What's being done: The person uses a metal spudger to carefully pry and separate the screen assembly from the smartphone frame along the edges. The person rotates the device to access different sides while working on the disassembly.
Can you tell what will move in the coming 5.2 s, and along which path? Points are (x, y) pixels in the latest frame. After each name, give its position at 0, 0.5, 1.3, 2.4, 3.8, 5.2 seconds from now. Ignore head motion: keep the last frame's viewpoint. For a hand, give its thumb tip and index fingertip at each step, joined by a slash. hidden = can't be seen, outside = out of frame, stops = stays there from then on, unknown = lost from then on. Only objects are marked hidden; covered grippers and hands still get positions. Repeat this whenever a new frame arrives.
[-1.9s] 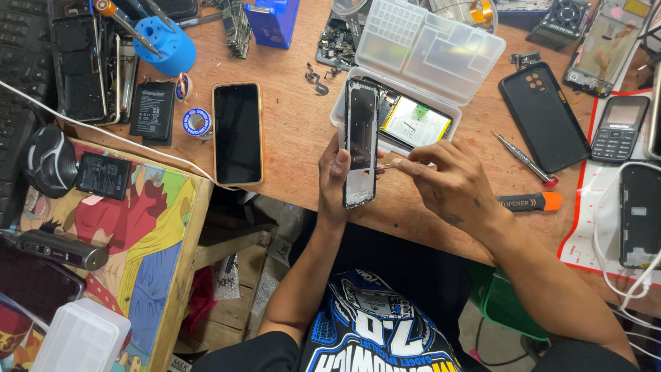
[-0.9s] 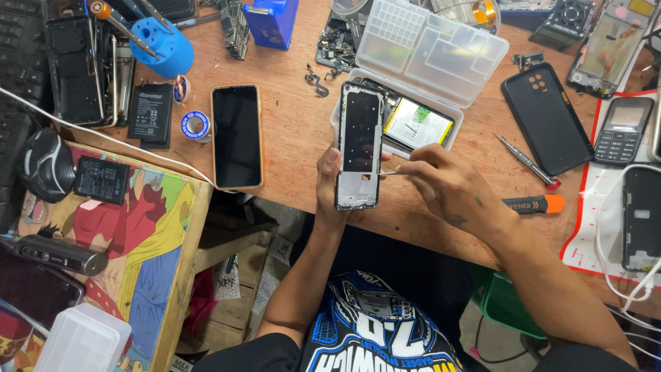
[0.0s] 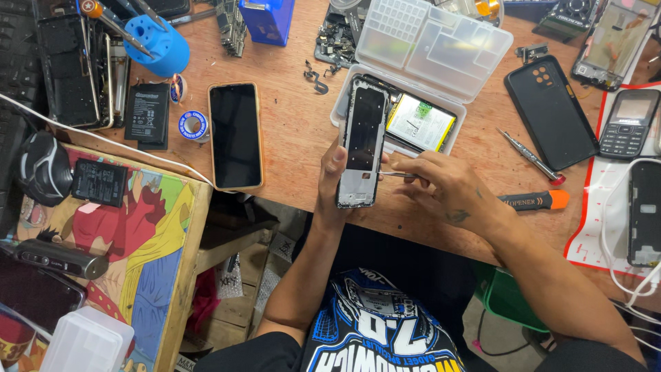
thin metal spudger: (401, 175) (400, 176) (392, 174) (423, 158) (393, 175) (397, 175)
right hand: (401, 192)/(396, 171) (397, 192)/(397, 168) (403, 183)/(391, 168) (426, 160)/(425, 152) (407, 184)/(392, 170) (401, 181)/(396, 170)

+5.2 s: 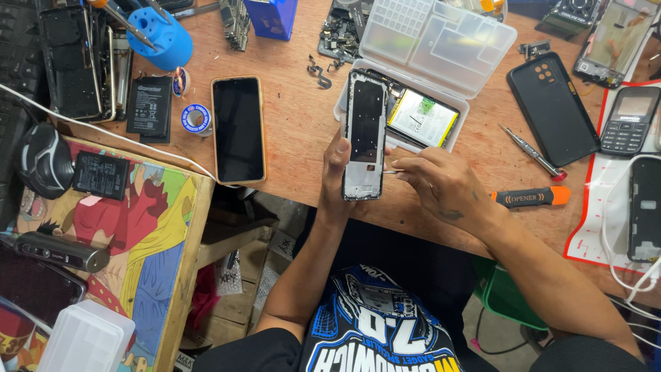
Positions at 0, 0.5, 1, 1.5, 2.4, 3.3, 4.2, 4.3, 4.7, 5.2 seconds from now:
thin metal spudger: (398, 172) (405, 164) (424, 151) (396, 176) (399, 175) (402, 181) (393, 179) stops
right hand: (402, 178)/(397, 166) (409, 171)/(411, 160) (428, 156)/(435, 148) (405, 182)/(402, 176) (402, 188)/(393, 163) (400, 198)/(393, 173) (403, 184)/(394, 176) stops

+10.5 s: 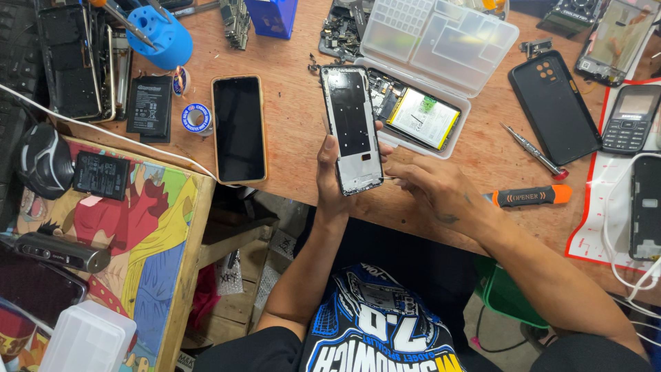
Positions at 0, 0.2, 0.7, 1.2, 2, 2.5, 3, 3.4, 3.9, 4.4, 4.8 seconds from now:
black and silver smartphone frame: (351, 129) (351, 130) (351, 130) (350, 130) (348, 129) (345, 128) (338, 127) stops
thin metal spudger: (395, 179) (400, 181) (400, 180) (403, 182) (395, 180) (399, 176) (399, 174) (402, 165) (423, 151) (480, 141) (400, 168)
right hand: (406, 188)/(389, 170) (397, 190)/(393, 177) (395, 190)/(393, 177) (396, 192)/(396, 180) (396, 187)/(395, 179) (396, 187)/(395, 175) (393, 184)/(395, 170) (403, 174)/(403, 164) (425, 159)/(429, 148) (475, 124)/(483, 117) (401, 176)/(402, 166)

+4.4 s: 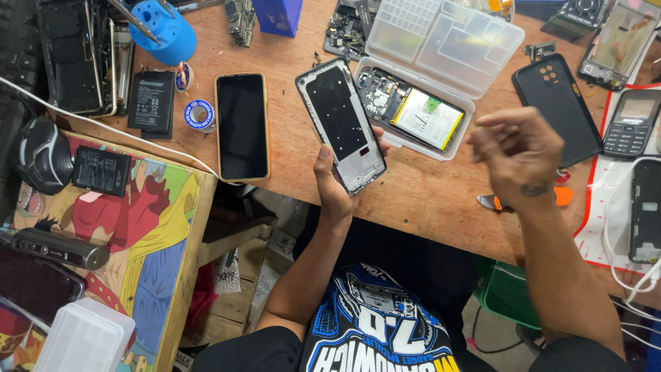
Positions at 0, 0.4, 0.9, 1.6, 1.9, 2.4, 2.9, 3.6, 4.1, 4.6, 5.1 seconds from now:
thin metal spudger: (481, 143) (401, 168) (406, 171) (399, 165) (397, 169) (404, 171) (407, 174) (405, 175) (408, 178) (403, 173) (399, 177)
left hand: (323, 146)/(367, 122) (330, 147)/(357, 116) (335, 150)/(354, 112) (330, 149)/(351, 114) (330, 148)/(350, 113) (337, 152)/(351, 114) (334, 151)/(351, 113) (333, 152)/(356, 114) (363, 174)/(352, 118) (360, 177)/(360, 129) (355, 176)/(359, 132)
right hand: (476, 125)/(485, 118) (402, 177)/(404, 166) (404, 183)/(399, 165) (405, 173)/(401, 162) (406, 180)/(397, 167) (401, 178)/(403, 165) (398, 185)/(403, 164) (399, 182)/(399, 170) (397, 190)/(405, 169) (398, 183)/(395, 165) (403, 181)/(395, 168)

